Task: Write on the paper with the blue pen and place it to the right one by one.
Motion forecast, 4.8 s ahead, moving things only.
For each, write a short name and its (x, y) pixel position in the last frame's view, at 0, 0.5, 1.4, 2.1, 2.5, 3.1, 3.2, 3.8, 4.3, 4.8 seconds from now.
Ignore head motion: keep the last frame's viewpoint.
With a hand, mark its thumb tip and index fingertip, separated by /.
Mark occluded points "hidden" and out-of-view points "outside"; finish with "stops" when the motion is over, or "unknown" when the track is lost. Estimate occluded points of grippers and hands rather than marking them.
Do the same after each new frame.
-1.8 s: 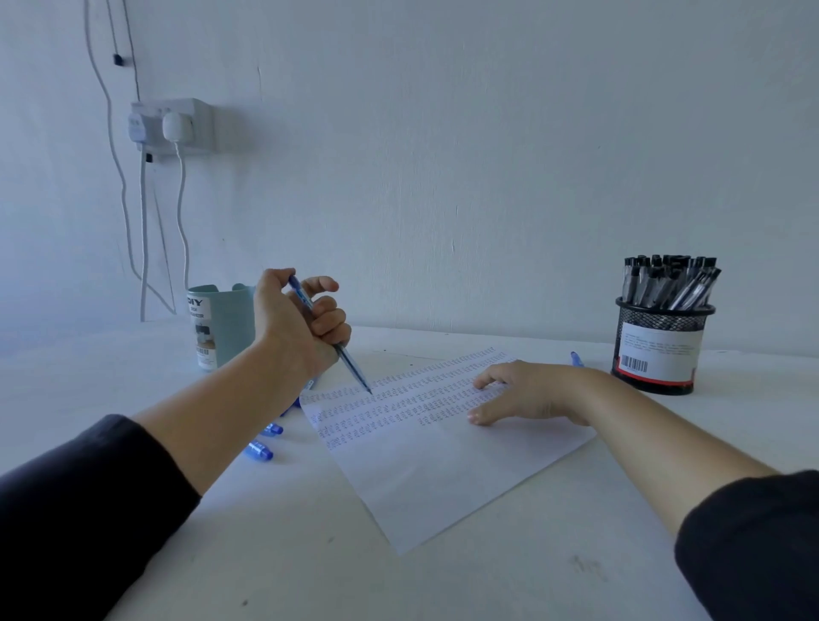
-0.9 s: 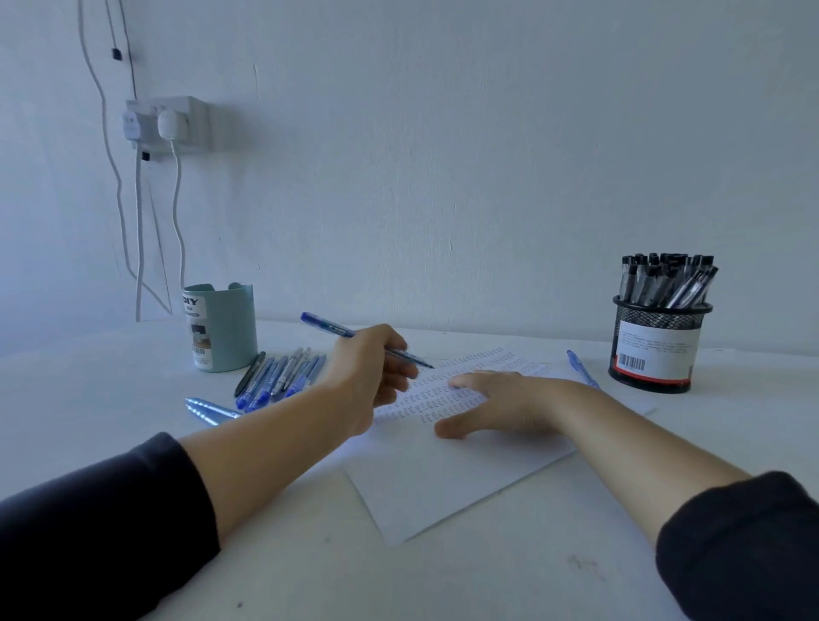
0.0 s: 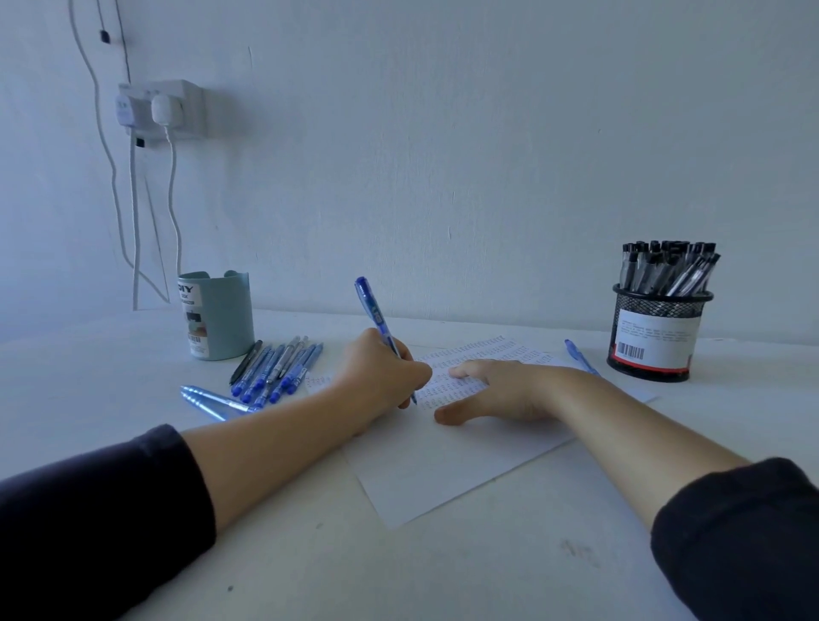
blue ballpoint pen: (388, 341) (388, 340) (393, 342) (396, 341) (394, 341) (358, 322) (361, 322) (373, 327) (453, 328) (514, 344)
left hand: (415, 374)/(413, 379) (418, 374)/(414, 380) (420, 378)/(418, 387) (419, 383)/(416, 390) (419, 377)/(418, 387) (364, 298)/(371, 306) (370, 300)/(374, 305) (390, 306)/(390, 321) (393, 314)/(403, 332) (306, 322)/(331, 326)
right hand: (431, 413)/(443, 366) (431, 413)/(443, 366) (431, 412)/(444, 366) (429, 413)/(443, 366) (430, 412)/(444, 365) (435, 408)/(443, 368) (435, 411)/(444, 369) (426, 381)/(442, 382) (477, 351)/(479, 356) (575, 363)/(573, 354)

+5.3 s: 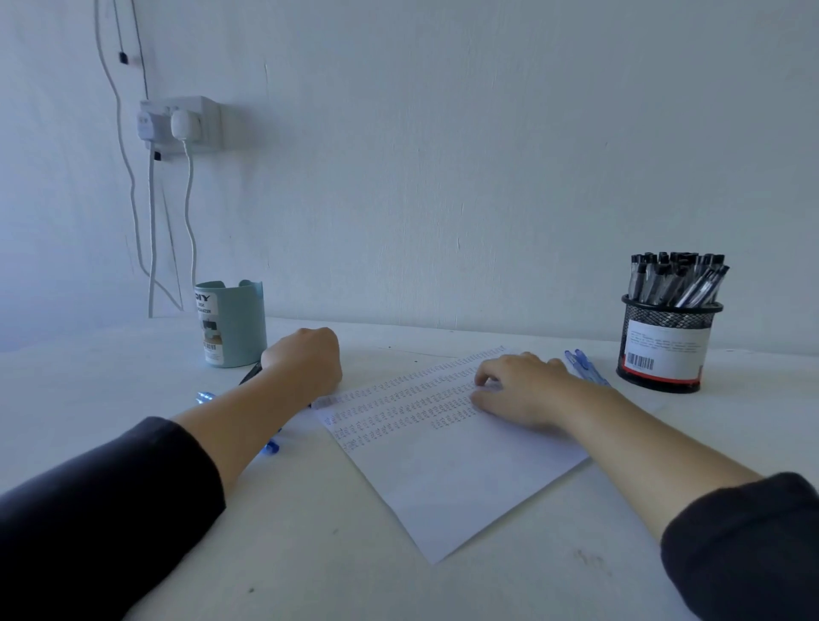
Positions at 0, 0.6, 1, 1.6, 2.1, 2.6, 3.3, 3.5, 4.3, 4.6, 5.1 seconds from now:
blue ballpoint pen: hidden (372, 315) (393, 323) (370, 345) (393, 338) (396, 347) (408, 355) (407, 354) (410, 354) stops
left hand: (314, 362)/(318, 367) (370, 325)/(375, 312) (374, 329)/(394, 325) (426, 369)/(375, 367) (407, 320)/(413, 315) (430, 375)/(432, 379) (437, 388)/(438, 395) stops
right hand: (471, 387)/(474, 385) (481, 385)/(485, 387) (480, 386)/(486, 388) (482, 387)/(485, 390) (453, 399)/(474, 371) (452, 409)/(475, 372) stops

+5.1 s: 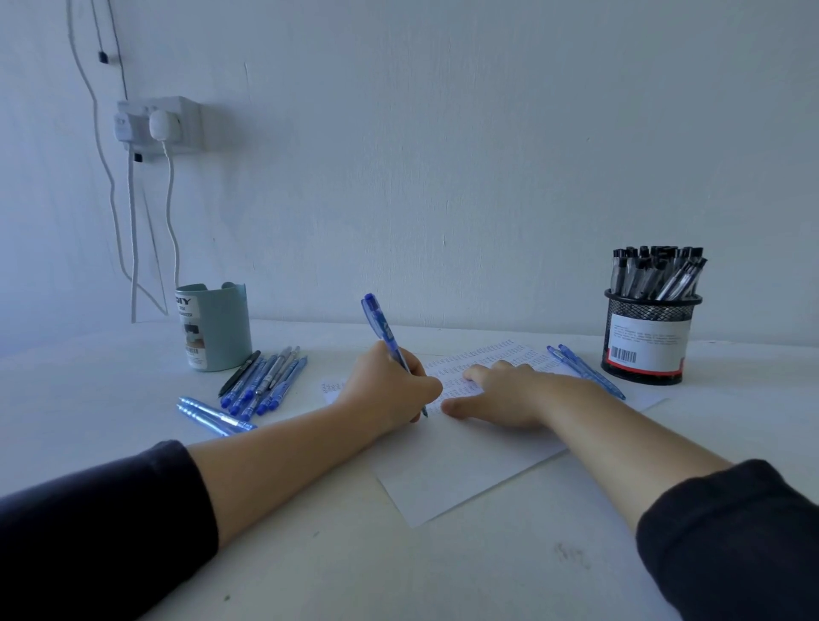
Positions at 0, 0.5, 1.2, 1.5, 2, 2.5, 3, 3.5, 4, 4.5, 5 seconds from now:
white sheet of paper with writing: (458, 429) (458, 429) (454, 437) (452, 441) (454, 453) (455, 450) (455, 450) (448, 447) stops
blue ballpoint pen: (397, 355) (368, 339) (367, 343) (368, 342) (391, 344) (531, 351) (534, 356) (538, 363) stops
blue ballpoint pen: (287, 383) (287, 383) (287, 383) (287, 383) (287, 383) (287, 383) (287, 383) (309, 379) (326, 376) (327, 378) (367, 314)
left hand: (426, 386)/(424, 399) (414, 347)/(412, 370) (366, 317)/(384, 331) (368, 324)/(383, 338) (391, 324)/(372, 315) (397, 355)/(402, 358) (386, 355)/(396, 365) (292, 365)/(303, 368) (302, 353)/(327, 349) (321, 367)/(350, 353) (373, 313)/(365, 301)
right hand: (438, 405)/(461, 370) (439, 406)/(461, 369) (439, 409)/(456, 388) (437, 397)/(452, 388) (412, 350)/(419, 365) (536, 360)/(542, 363) (517, 363)/(526, 357) (428, 414)/(430, 387) stops

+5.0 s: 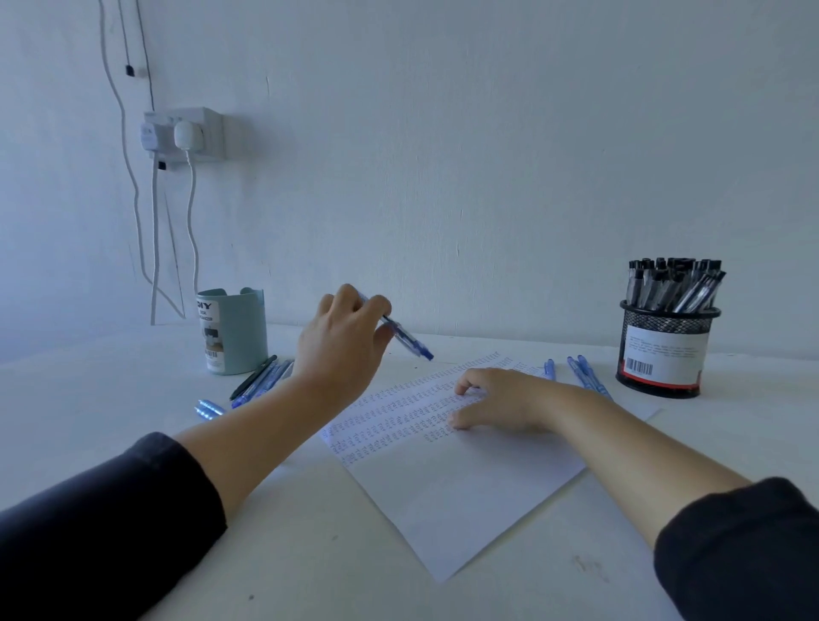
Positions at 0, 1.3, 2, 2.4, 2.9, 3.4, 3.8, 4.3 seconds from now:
blue ballpoint pen: (388, 323) (390, 353) (397, 357) (404, 361) stops
left hand: (389, 321)/(381, 308) (402, 345)/(416, 320) (426, 386)/(426, 392) (427, 394)/(428, 400) (429, 393)/(429, 403) (429, 393)/(426, 402) (431, 393)/(430, 403) (436, 393)/(434, 405)
right hand: (444, 422)/(449, 395) (441, 422)/(450, 392) (440, 420)/(459, 381) stops

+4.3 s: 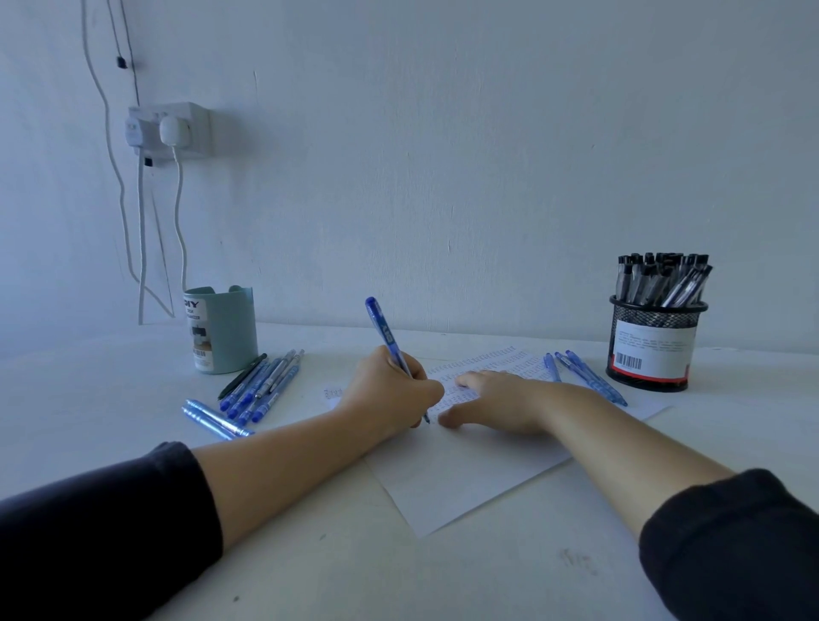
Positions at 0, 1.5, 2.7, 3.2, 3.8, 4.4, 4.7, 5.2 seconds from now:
white sheet of paper with writing: (463, 437) (461, 451) (460, 472) (464, 471) (466, 466) (467, 464) (467, 464) (457, 460)
blue ballpoint pen: (399, 360) (360, 339) (462, 365) (542, 360) (560, 370) stops
blue ballpoint pen: (220, 417) (220, 417) (220, 417) (220, 417) (220, 417) (222, 415) (245, 411) (337, 379)
blue ballpoint pen: (210, 425) (210, 425) (210, 425) (210, 425) (210, 425) (238, 427) (256, 419) (343, 384)
left hand: (426, 389)/(425, 402) (365, 308)/(373, 317) (409, 342)/(386, 312) (415, 372)/(413, 357) (258, 402)/(279, 404) (270, 430)/(284, 415) (291, 420)/(299, 413) (368, 360)/(362, 363)
right hand: (432, 418)/(449, 378) (437, 407)/(446, 398) (471, 377)/(480, 384) (564, 380)/(556, 368) (424, 427)/(415, 399) (424, 425)/(416, 397) (424, 424)/(416, 395) (422, 413)/(423, 387)

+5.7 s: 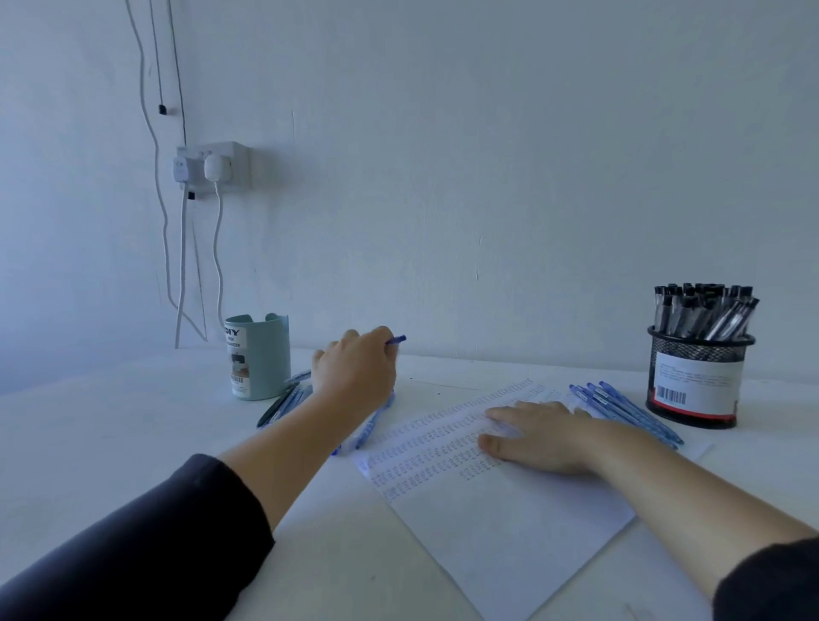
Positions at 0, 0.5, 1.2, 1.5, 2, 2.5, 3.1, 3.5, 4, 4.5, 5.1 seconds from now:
blue ballpoint pen: (346, 360) (381, 366) (428, 360) (406, 365) (430, 388) (432, 392) (436, 393) (439, 393) stops
left hand: (388, 333)/(385, 348) (444, 363)/(424, 371) (470, 328)/(430, 375) (441, 376)/(442, 379) (451, 425)/(453, 435) (446, 427)/(448, 435) (449, 427)/(447, 435) (451, 428)/(448, 437) (452, 431)/(451, 442) stops
right hand: (474, 437)/(481, 405) (474, 434)/(484, 408) (477, 464)/(472, 410) (473, 456)/(469, 416) (469, 467)/(468, 410) stops

